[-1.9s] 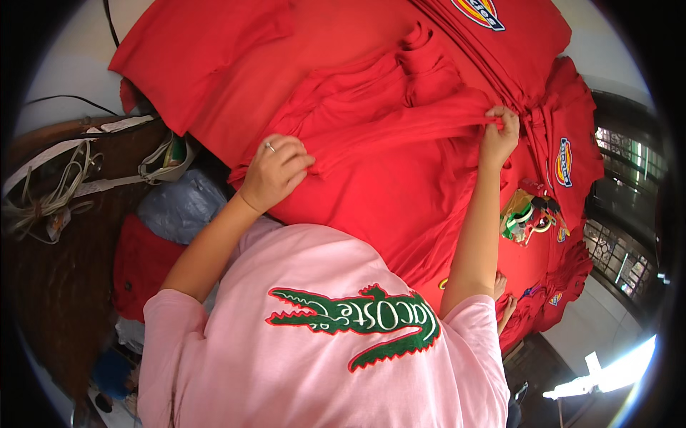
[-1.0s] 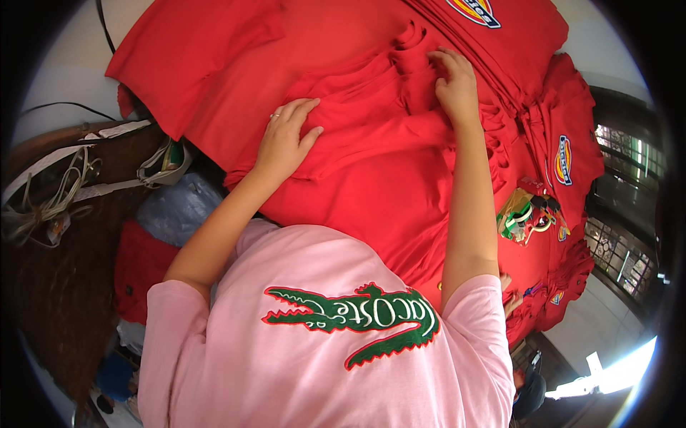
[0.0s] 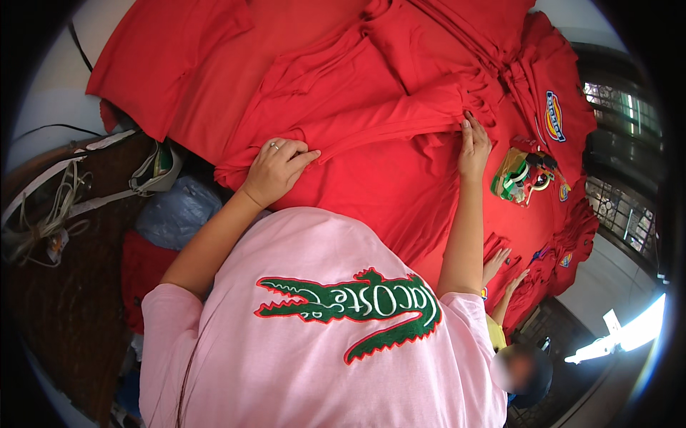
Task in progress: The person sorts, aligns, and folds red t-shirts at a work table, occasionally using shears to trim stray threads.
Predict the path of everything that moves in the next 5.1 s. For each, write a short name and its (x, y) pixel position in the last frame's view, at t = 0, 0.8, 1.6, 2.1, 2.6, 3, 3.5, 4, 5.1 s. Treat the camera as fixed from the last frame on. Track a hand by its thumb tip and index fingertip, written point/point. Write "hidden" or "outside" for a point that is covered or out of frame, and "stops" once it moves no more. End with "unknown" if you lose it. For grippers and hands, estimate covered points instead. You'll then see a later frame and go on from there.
stack of red sleeveless shirts: (364, 144) (358, 128) (365, 142) (360, 129) (363, 130) (369, 146) (370, 142) (365, 145) (367, 127)
left hand: (306, 161)/(316, 153) (295, 94)/(297, 76) (296, 161)/(310, 148) (295, 78)/(289, 60) (305, 130)/(304, 120) (310, 163)/(315, 155) (321, 137)/(325, 131) (316, 153)/(321, 149) (304, 134)/(302, 130)
right hand: (462, 123)/(463, 121) (409, 24)/(419, 10) (482, 128)/(485, 120) (417, 23)/(424, 9) (479, 65)/(479, 61) (478, 131)/(477, 126) (459, 115)/(459, 105) (463, 125)/(460, 120) (504, 80)/(506, 74)

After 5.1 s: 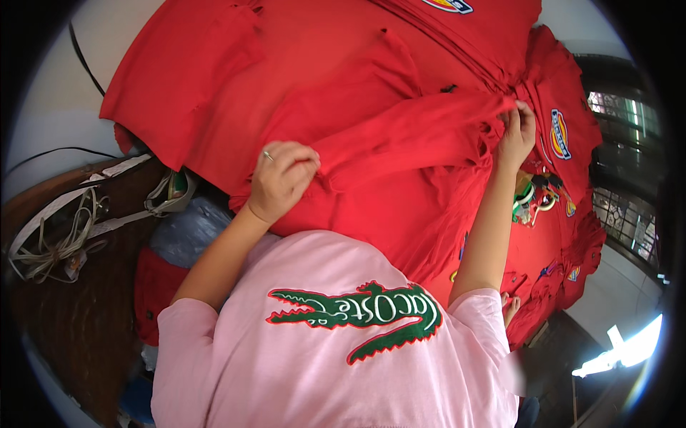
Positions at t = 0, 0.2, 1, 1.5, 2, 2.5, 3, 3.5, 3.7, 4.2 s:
stack of red sleeveless shirts: (375, 160) (375, 170) (364, 165) (369, 161) (371, 176) (370, 174) (376, 175) stops
left hand: (314, 169)/(313, 166) (326, 204)/(326, 198) (294, 131)/(289, 116) (308, 144)/(315, 134) (322, 190)/(334, 183) (320, 176)/(322, 161) (312, 135)/(301, 111) (325, 143)/(321, 126) (347, 159)/(340, 137) (345, 161)/(339, 140)
right hand: (508, 105)/(510, 98) (492, 154)/(495, 149) (426, 60)/(429, 44) (434, 82)/(423, 67) (462, 143)/(462, 136) (460, 128)/(468, 120) (447, 101)/(465, 98) (451, 104)/(463, 103) (410, 137)/(419, 136) (493, 129)/(482, 126)

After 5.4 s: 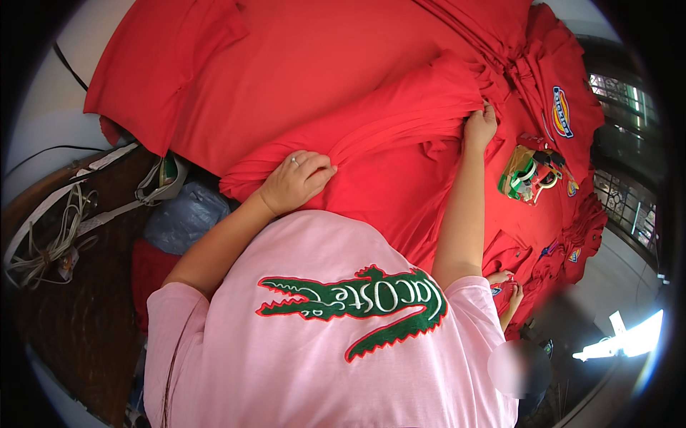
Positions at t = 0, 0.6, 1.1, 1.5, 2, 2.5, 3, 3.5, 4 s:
stack of red sleeveless shirts: (373, 150) (375, 146) (364, 151) (368, 159) (359, 153) (360, 151) (358, 161) (377, 131) (375, 125)
left hand: (325, 184)/(334, 174) (328, 123)/(347, 97) (236, 73)/(224, 60) (265, 146)/(238, 127) (295, 74)/(270, 59) (318, 42)/(286, 24) (229, 174)/(235, 162) (246, 69)/(257, 66) (208, 99)/(212, 87)
right hand: (476, 106)/(474, 99) (364, 189)/(376, 160) (437, 182)/(463, 173) (412, 237)/(424, 236) (435, 187)/(442, 192) (459, 162)/(467, 167) (403, 251)/(403, 242) (467, 209)/(458, 194) (422, 235)/(435, 226)

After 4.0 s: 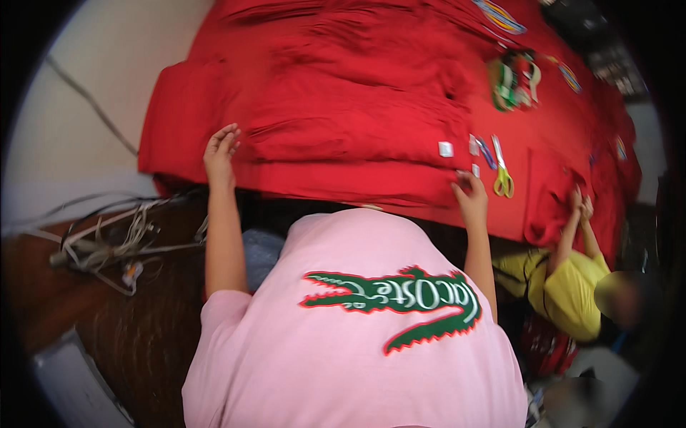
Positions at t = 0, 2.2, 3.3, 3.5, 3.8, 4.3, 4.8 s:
stack of red sleeveless shirts: (359, 107) (371, 111) (366, 139) (372, 128) (370, 155) (379, 117) (372, 114)
left hand: (231, 136)/(231, 128) (330, 120)/(315, 91) (255, 177)/(243, 171) (274, 166)/(252, 157) (277, 226)/(262, 212) (370, 172)/(377, 140) (286, 41)/(274, 33)
right hand: (455, 186)/(463, 173) (406, 131)/(420, 103) (480, 189)/(480, 186) (437, 184)/(450, 174) (438, 244)/(441, 231) (399, 184)/(395, 156) (490, 146)/(495, 137)

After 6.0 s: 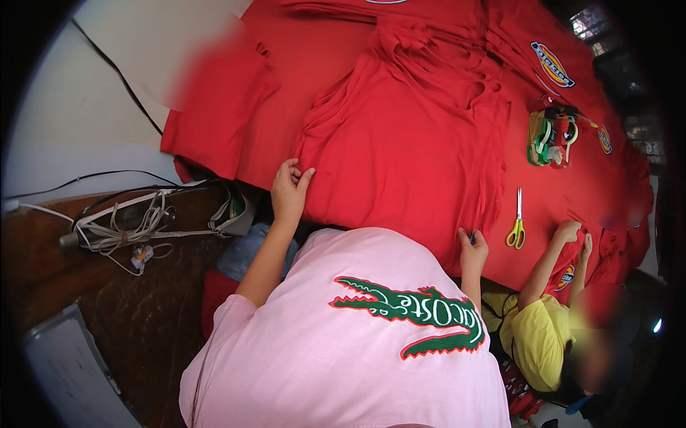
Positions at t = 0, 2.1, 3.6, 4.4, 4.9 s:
red sleeveless shirt: (397, 171) outside outside outside (423, 421)
blue thread snips: (471, 238) outside hidden hidden hidden
left hand: (308, 171)/(299, 167) (527, 418)/(531, 418) (441, 412)/(447, 412) (440, 419)/(450, 421) (415, 374)/(429, 372)
right hand: (462, 229)/(465, 235) outside outside (426, 427)/outside (425, 423)/(426, 424)

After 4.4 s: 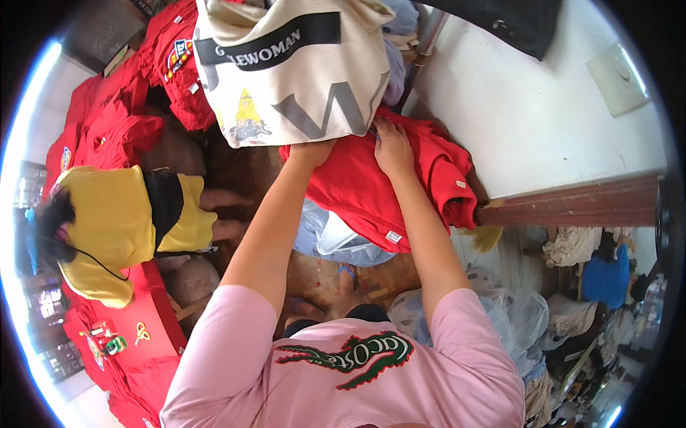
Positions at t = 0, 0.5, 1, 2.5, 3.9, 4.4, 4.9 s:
red sleeveless shirt: (359, 182) (351, 183) (293, 223) hidden hidden hidden hidden
red sleeveless shirt: hidden hidden (197, 404) (189, 411) (201, 414) (182, 422) (189, 410)
blue thread snips: hidden hidden hidden (151, 359) (152, 390) (161, 394) (163, 345)
left hand: (342, 136)/(334, 111) (283, 295)/(272, 275) outside outside (191, 395)/(191, 392) outside/(183, 412) outside
right hand: (377, 137)/(373, 117) (383, 130)/(386, 122) (240, 288)/(235, 283) (154, 364)/(158, 361) (158, 396)/(157, 390) (170, 395)/(159, 406) (174, 352)/(169, 351)

